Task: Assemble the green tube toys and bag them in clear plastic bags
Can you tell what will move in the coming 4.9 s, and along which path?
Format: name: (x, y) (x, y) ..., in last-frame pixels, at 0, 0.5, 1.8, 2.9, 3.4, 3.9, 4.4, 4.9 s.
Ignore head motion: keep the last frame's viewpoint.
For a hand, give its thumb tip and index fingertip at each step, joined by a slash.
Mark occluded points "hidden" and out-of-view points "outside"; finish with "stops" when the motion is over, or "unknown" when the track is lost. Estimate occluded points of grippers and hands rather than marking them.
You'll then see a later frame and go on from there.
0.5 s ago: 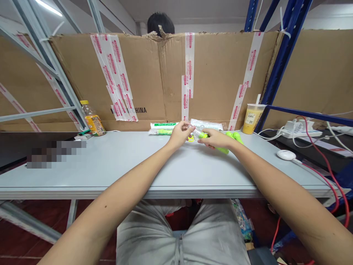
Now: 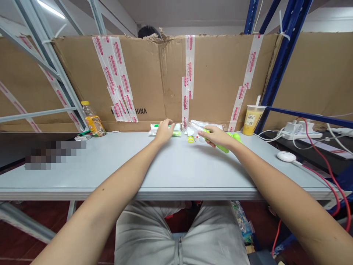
bagged green tube toy: (165, 127) (170, 126) (169, 133) (170, 134) (170, 134) (161, 134) stops
left hand: (175, 124)/(175, 124) (170, 127)/(167, 123) (174, 137)/(170, 132) (172, 131)/(169, 133) (173, 132)/(170, 133) (198, 127)/(192, 137) (200, 136)/(197, 134) (199, 141)/(198, 137)
right hand: (198, 132)/(204, 137) (197, 133)/(203, 136) (197, 136)/(204, 139) (196, 137)/(202, 140) (196, 137)/(202, 139) (196, 139)/(201, 139) (201, 145)/(199, 139) (200, 147)/(199, 141)

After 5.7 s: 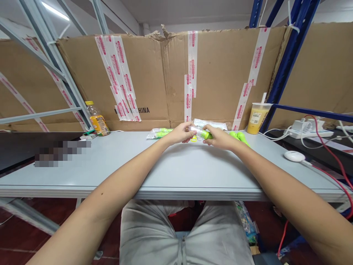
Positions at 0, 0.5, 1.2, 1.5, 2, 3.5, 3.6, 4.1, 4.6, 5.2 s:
left hand: (200, 132)/(194, 132) (200, 127)/(193, 132) (199, 128)/(195, 130) (200, 126)/(196, 129) (200, 129)/(194, 133) (194, 126)/(188, 131) (191, 127)/(186, 131) (195, 129)/(189, 134) (194, 126)/(188, 132) (193, 129)/(189, 136)
right hand: (204, 142)/(202, 133) (203, 142)/(200, 134) (202, 140)/(210, 140) (199, 141)/(211, 143) (200, 145)/(212, 144) (197, 145)/(202, 144) (199, 141)/(201, 135) (205, 144)/(205, 141) (201, 143)/(202, 141) (204, 143)/(205, 142)

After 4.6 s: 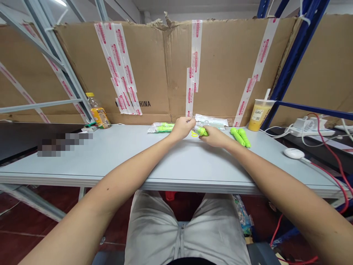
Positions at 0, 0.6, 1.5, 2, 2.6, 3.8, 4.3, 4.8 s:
green tube toy with clear cap: (205, 132) (203, 134) (198, 127) (197, 119) (181, 113) (176, 113) (174, 111) (174, 109)
left hand: (195, 121)/(189, 126) (194, 123)/(190, 130) (185, 115)/(180, 124) (184, 113)/(180, 114) (168, 106)/(165, 110) (166, 104)/(163, 107) (163, 99)/(159, 105) (161, 97)/(157, 102)
right hand: (201, 138)/(202, 136) (204, 138)/(205, 137) (201, 135)/(209, 138) (210, 115)/(212, 124) (213, 127)/(214, 119) (214, 128)/(216, 119) (214, 132)/(216, 122) (212, 132)/(213, 122)

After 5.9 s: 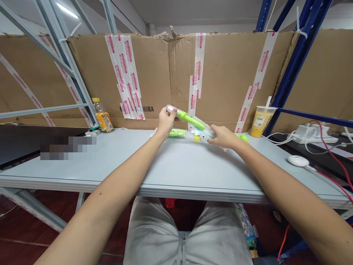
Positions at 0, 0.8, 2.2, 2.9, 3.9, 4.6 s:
green tube toy with clear cap: (187, 119) (192, 120) (194, 121) (200, 129) stops
clear plastic bag with printed insert: (208, 132) (209, 132) (209, 132) (220, 149) (217, 147) (217, 148)
left hand: (178, 107)/(174, 109) (184, 111)/(177, 107) (185, 112)/(177, 108) (189, 115)/(186, 112) stops
right hand: (209, 141)/(212, 135) (207, 139)/(211, 134) (208, 140)/(211, 132) (205, 143)/(203, 141) (204, 143)/(203, 143) (203, 146)/(204, 143)

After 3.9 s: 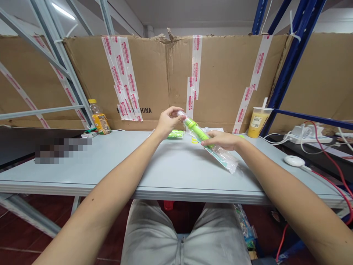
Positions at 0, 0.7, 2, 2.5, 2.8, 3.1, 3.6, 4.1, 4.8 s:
green tube toy with clear cap: (198, 131) (198, 133) (202, 135) (203, 138) (207, 142) (210, 144) (214, 149) (215, 152) (204, 157)
clear plastic bag with printed insert: (215, 149) (214, 149) (214, 148) (213, 150) (213, 150) (213, 149) (215, 149) (214, 151) (203, 157)
left hand: (188, 116)/(184, 112) (189, 118)/(185, 113) (191, 122)/(185, 120) (193, 122)/(190, 119) (197, 127)/(191, 124) (192, 119)/(193, 123) (193, 120)/(193, 126) (199, 124)/(197, 132) (195, 129)/(195, 131)
right hand: (201, 144)/(201, 144) (201, 147)/(201, 144) (200, 141)/(198, 137) (200, 140)/(199, 140) (198, 142)/(200, 142) (197, 141)/(199, 141) (197, 140)/(199, 141) (195, 137)/(197, 140) (193, 137)/(193, 138)

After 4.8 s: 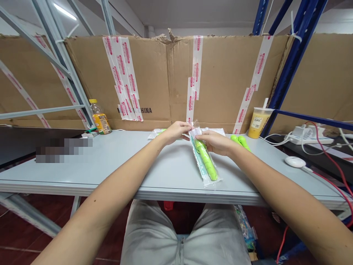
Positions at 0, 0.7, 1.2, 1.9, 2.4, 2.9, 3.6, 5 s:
green tube toy with clear cap: (205, 158) (214, 159) (213, 160) (201, 155) (205, 161) (203, 160) (204, 158) (201, 156)
clear plastic bag with printed insert: (204, 158) (213, 159) (212, 160) (200, 155) (205, 159) (203, 157) (203, 157) (200, 156)
left hand: (195, 129)/(195, 132) (190, 139)/(193, 139) (189, 138)/(192, 139) (198, 127)/(199, 132) (201, 128)/(201, 134) (199, 131)/(198, 132) (199, 128)/(198, 125) (197, 126)/(193, 128)
right hand: (193, 138)/(193, 139) (195, 144)/(197, 148) (193, 143)/(195, 147) (196, 131)/(197, 134) (203, 132)/(205, 132) (202, 132)/(203, 131) (206, 130)/(208, 128) (206, 127)/(210, 129)

